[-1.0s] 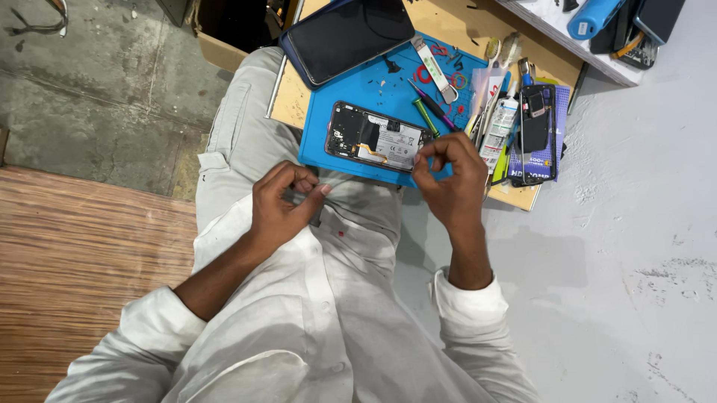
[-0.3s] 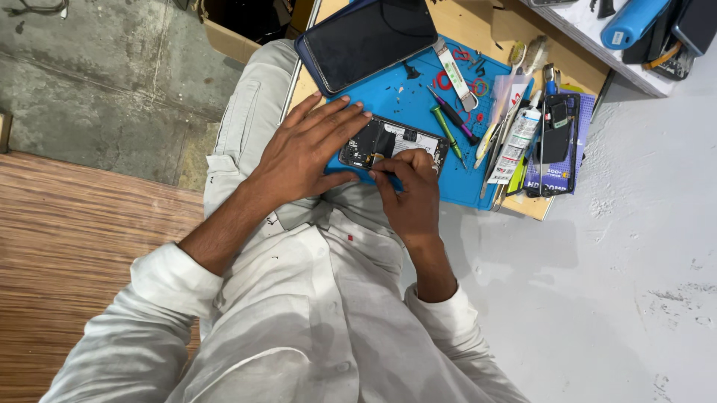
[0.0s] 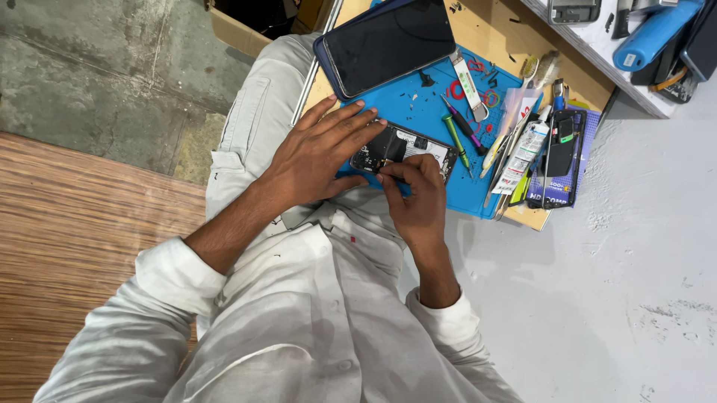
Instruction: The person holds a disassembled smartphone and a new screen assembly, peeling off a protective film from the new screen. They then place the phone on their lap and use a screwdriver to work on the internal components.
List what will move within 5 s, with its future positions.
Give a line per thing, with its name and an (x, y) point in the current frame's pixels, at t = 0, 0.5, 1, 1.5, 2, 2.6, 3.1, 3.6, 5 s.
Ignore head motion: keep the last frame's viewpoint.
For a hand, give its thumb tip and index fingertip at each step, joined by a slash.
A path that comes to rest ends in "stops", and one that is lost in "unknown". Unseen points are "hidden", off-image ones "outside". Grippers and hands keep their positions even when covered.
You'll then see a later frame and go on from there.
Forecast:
green precision screwdriver: (456, 140) (456, 140) (456, 140) (456, 140) (456, 140) (456, 140) (455, 135) (490, 120) (392, 177)
right hand: (380, 176)/(384, 170) (379, 179)/(380, 171) (378, 171)/(384, 163) (378, 167)/(384, 165) (375, 164)/(386, 162) (387, 157)/(388, 153) (455, 144)/(462, 130) (476, 129)/(515, 100) (384, 175)/(405, 178)

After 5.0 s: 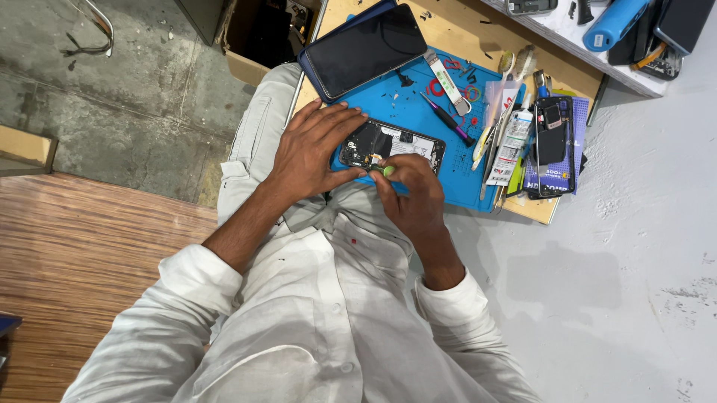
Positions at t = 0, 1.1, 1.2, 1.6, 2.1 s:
green precision screwdriver: (381, 169) (397, 169) (392, 162) (390, 165) (475, 99)
right hand: (376, 171)/(394, 170) (377, 164)/(408, 162) (380, 168)/(407, 163) (377, 164)/(404, 163) (458, 104)/(497, 74)

